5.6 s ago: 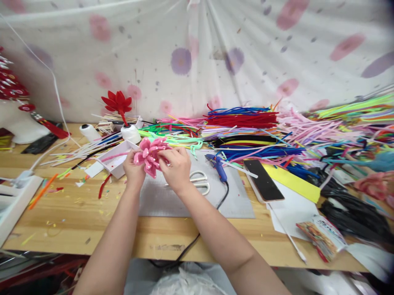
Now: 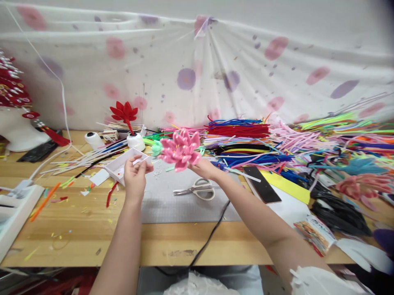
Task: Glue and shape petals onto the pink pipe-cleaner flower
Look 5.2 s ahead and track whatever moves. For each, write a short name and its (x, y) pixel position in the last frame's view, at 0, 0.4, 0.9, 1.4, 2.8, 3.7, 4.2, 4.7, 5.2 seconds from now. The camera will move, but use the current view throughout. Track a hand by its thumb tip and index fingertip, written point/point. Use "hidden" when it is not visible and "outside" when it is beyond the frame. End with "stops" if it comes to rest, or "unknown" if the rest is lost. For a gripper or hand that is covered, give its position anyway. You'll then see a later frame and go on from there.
pink pipe-cleaner flower: hidden (180, 170) (177, 167) (177, 165) hidden hidden (185, 163) (181, 158) (178, 156)
left hand: (148, 160)/(146, 158) (160, 169)/(156, 153) (178, 170)/(170, 156) (175, 164)/(171, 161) (173, 167)/(169, 152) (164, 159)/(161, 153) (178, 171)/(167, 153) (191, 172)/(171, 149) (183, 155)/(172, 144)

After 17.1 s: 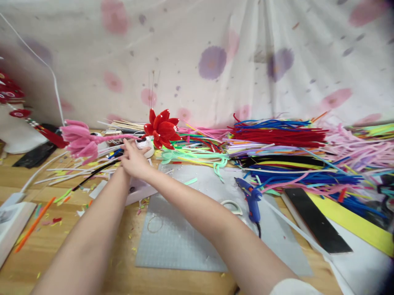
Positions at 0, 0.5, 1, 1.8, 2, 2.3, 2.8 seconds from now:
small white open box: (139, 190) (139, 190) (139, 181) (136, 168) (135, 169) (136, 175) (139, 187)
short mint-green pipe-cleaner piece: (191, 181) (191, 181) (191, 181) (191, 181) (191, 181) (191, 181) (185, 186)
right hand: (123, 156)/(118, 140) (159, 175)/(152, 166) (142, 189)/(146, 182) (136, 181)/(142, 173) (136, 180)/(141, 171) (154, 180)/(153, 169) (188, 187)/(185, 181)

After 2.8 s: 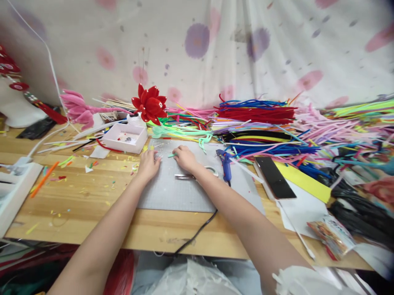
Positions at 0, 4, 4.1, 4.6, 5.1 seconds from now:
short mint-green pipe-cleaner piece: (172, 156) (194, 158) (194, 158) (190, 156) (194, 157)
left hand: (159, 158)/(157, 153) (119, 131)/(122, 124) (133, 138)/(136, 132) (193, 172)/(193, 163) (168, 163)/(166, 153)
right hand: (175, 157)/(173, 153) (141, 172)/(137, 166) (159, 160)/(155, 158) (196, 158)/(191, 154) (176, 151)/(173, 141)

